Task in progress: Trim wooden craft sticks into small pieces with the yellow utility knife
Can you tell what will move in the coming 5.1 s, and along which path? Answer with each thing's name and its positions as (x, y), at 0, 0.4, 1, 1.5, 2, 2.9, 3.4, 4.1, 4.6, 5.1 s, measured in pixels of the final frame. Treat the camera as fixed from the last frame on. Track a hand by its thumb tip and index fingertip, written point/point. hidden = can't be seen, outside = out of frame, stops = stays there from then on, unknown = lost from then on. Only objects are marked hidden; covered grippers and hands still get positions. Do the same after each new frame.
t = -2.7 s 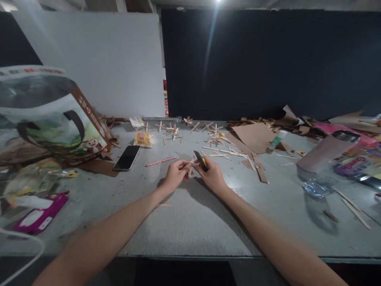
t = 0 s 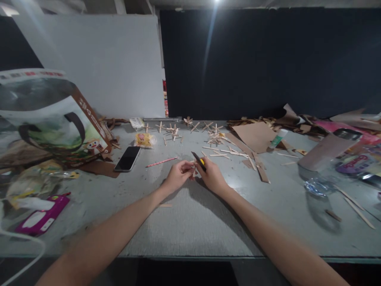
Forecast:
yellow and black utility knife: (202, 163) (201, 163) (206, 161) (207, 162) (206, 163) (205, 163) (205, 164) (212, 159) (208, 160) (203, 163)
wooden craft stick: (194, 169) (194, 169) (196, 170) (195, 173) (196, 172) (196, 173) (197, 173) (196, 164) (193, 161) (187, 161)
left hand: (199, 170)/(193, 168) (199, 171)/(193, 168) (199, 175)/(196, 173) (198, 167)/(195, 173) (199, 169)/(196, 172) (200, 171)/(197, 174) (200, 171)/(198, 175) (193, 163)/(189, 168) (193, 162)/(192, 165) (192, 161)/(189, 166)
right hand: (195, 164)/(196, 165) (195, 164)/(195, 166) (197, 161)/(200, 163) (195, 160)/(200, 166) (196, 159)/(200, 166) (196, 161)/(201, 169) (196, 162)/(201, 171) (202, 156)/(205, 162) (197, 159)/(199, 164) (192, 162)/(195, 168)

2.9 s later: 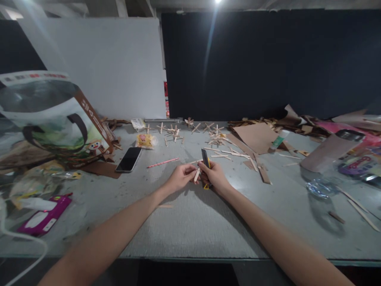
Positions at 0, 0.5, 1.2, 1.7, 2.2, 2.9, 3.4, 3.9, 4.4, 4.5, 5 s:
yellow and black utility knife: (207, 164) (206, 165) (214, 160) (210, 162) (205, 164) (201, 169) (201, 169) (201, 169) (199, 169) stops
wooden craft stick: (197, 174) (198, 174) (197, 165) (194, 162) (189, 162) stops
left hand: (202, 172)/(199, 175) (202, 172)/(199, 176) (195, 164)/(190, 169) (194, 163)/(194, 166) (193, 162)/(190, 167) (193, 163)/(187, 160) (194, 164)/(188, 161) (194, 165)/(189, 162) (192, 166)/(189, 162) stops
right hand: (197, 162)/(203, 170) (197, 163)/(202, 172) (203, 157)/(206, 164) (199, 160)/(200, 165) (194, 163)/(197, 169) (197, 168)/(190, 164) (197, 170)/(189, 162) stops

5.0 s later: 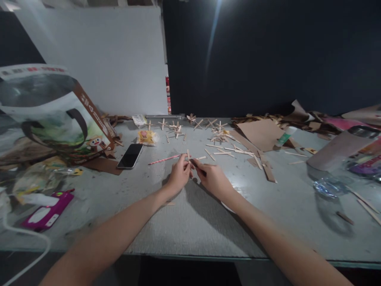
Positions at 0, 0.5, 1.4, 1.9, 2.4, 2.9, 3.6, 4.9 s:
yellow and black utility knife: (201, 168) (200, 170) (208, 159) (205, 164) (203, 164) (203, 163) (202, 160) (215, 159)
left hand: (193, 164)/(192, 161) (192, 164)/(189, 160) (196, 160)/(188, 160) (201, 168)/(192, 167) (200, 169)/(191, 167) (201, 168)/(192, 166) (193, 157)/(189, 159) (195, 159)/(194, 161)
right hand: (198, 170)/(191, 161) (196, 169)/(189, 162) (198, 161)/(200, 164) (197, 164)/(196, 165) (196, 164)/(196, 166) (196, 164)/(196, 167) (201, 161)/(198, 161) (203, 159)/(204, 157)

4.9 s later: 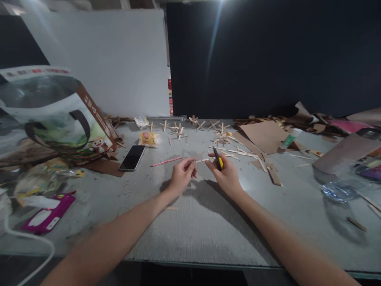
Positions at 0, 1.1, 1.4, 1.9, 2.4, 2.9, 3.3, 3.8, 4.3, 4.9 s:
yellow and black utility knife: (219, 161) (208, 163) (206, 167) (206, 168) (206, 169) (206, 169) (206, 171) (200, 171) (203, 173) (205, 170)
wooden craft stick: (199, 161) (189, 158) stops
left hand: (198, 161)/(197, 163) (197, 159)/(190, 157) (195, 160)/(189, 154) (196, 162)/(191, 155) (196, 164)/(191, 156) (195, 164)/(191, 157) (194, 168)/(193, 162) (193, 170)/(193, 164) (192, 171)/(194, 164) (193, 168)/(192, 161)
right hand: (207, 161)/(208, 159) (204, 165)/(205, 161) (204, 168)/(197, 161) (204, 170)/(196, 162) (204, 170)/(196, 162) (203, 170)/(196, 162) (205, 172)/(197, 164) (203, 179)/(197, 167) (203, 176)/(196, 169) (202, 170)/(194, 168)

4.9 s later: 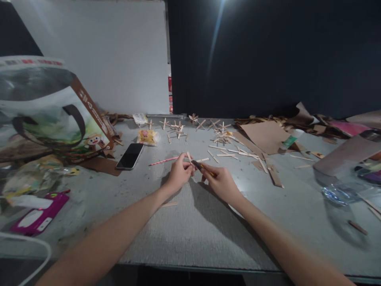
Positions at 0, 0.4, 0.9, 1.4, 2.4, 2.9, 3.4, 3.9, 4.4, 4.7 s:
right hand: (202, 170)/(194, 168) (204, 172)/(196, 166) (204, 175)/(196, 168) (203, 169)/(196, 165) (203, 171)/(197, 165) (202, 171)/(195, 166) (198, 169)/(196, 175) (199, 168)/(195, 170) stops

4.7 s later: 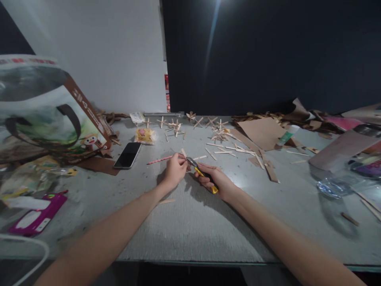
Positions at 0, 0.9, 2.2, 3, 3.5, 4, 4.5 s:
yellow and black utility knife: (202, 173) (201, 173) (200, 164) (201, 163) (193, 168) (207, 161) (205, 164)
wooden craft stick: (185, 156) (185, 154) (195, 160) (194, 164) (188, 158) (193, 160) (196, 166)
left hand: (189, 162)/(185, 160) (192, 160)/(185, 159) (201, 169)/(195, 169) (196, 170)/(193, 167) (193, 168)/(191, 164) (199, 164)/(191, 162) (199, 169)/(194, 168)

